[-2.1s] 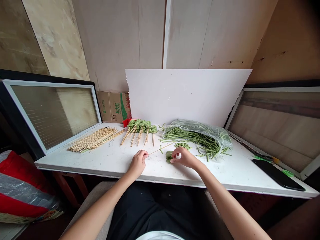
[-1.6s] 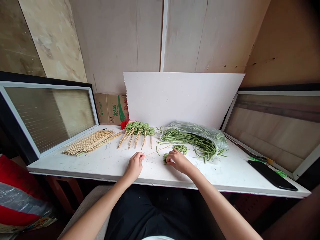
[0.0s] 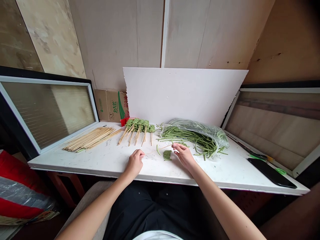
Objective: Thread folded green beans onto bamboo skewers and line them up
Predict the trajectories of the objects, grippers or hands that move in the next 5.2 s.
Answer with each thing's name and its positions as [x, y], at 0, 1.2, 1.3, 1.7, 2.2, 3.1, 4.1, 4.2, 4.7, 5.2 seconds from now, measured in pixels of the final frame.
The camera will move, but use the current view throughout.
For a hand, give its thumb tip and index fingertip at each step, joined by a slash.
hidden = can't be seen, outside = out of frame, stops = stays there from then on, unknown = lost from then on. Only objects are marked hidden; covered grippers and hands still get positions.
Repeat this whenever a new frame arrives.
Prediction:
short green bean piece: [173, 145] [172, 146] [172, 146] [172, 144] [174, 143] [171, 142] [165, 147] [165, 147] [161, 149] [163, 150]
right hand: [174, 144]/[173, 147] [172, 147]/[171, 149] [172, 147]/[171, 149] [174, 144]/[172, 146] [175, 143]/[173, 144] [172, 143]/[172, 145] [166, 147]/[165, 149] [166, 147]/[165, 150] [163, 150]/[163, 151] [163, 150]/[164, 152]

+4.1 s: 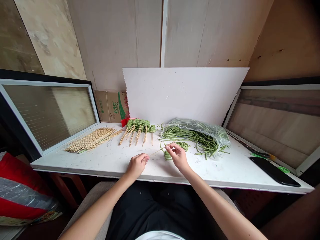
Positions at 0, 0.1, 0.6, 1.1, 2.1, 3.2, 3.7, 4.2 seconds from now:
short green bean piece: hidden hidden hidden hidden [170, 155] hidden hidden [176, 143]
right hand: [167, 147]/[166, 149] [166, 147]/[166, 150] [164, 150]/[164, 151] [164, 150]/[165, 152] [171, 158]/[168, 157] unknown

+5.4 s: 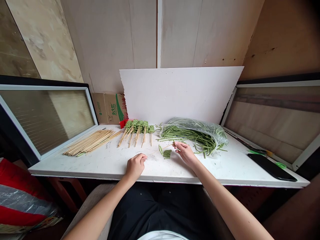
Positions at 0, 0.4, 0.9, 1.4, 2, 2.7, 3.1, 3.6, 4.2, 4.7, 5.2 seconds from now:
short green bean piece: [174, 143] [173, 144] [171, 143] [171, 142] [169, 143] [170, 142] [173, 141] [172, 142] [164, 149] [162, 149] [161, 147]
right hand: [176, 143]/[174, 146] [174, 143]/[173, 147] [172, 142]/[171, 145] [172, 143]/[170, 145] [172, 143]/[170, 145] [171, 143]/[170, 144] [173, 141]/[172, 142] [173, 142]/[172, 144] [164, 149]/[165, 152] [163, 150]/[162, 152] [165, 151]/[163, 149]

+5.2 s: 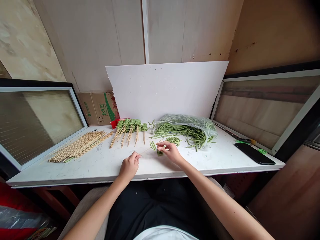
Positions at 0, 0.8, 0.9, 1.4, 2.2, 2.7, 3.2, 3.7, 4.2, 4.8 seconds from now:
short green bean piece: hidden [161, 151] [160, 151] [167, 142] stops
right hand: [158, 148]/[156, 146] [160, 152]/[160, 155] [161, 152]/[160, 155] [167, 141]/[166, 141] [167, 141]/[166, 142] stops

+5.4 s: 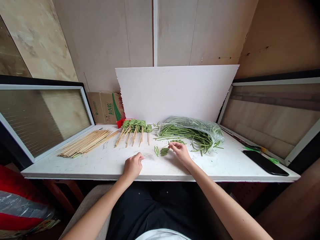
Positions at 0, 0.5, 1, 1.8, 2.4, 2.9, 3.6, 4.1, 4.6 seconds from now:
short green bean piece: [169, 144] [168, 143] [162, 150] [161, 149] stops
short green bean piece: hidden hidden hidden hidden hidden [164, 152] [170, 143] stops
right hand: [170, 143]/[168, 147] [169, 143]/[168, 147] [163, 148]/[163, 151] [161, 149]/[162, 151] [164, 148]/[162, 149] [165, 153]/[164, 154] [171, 143]/[170, 144] stops

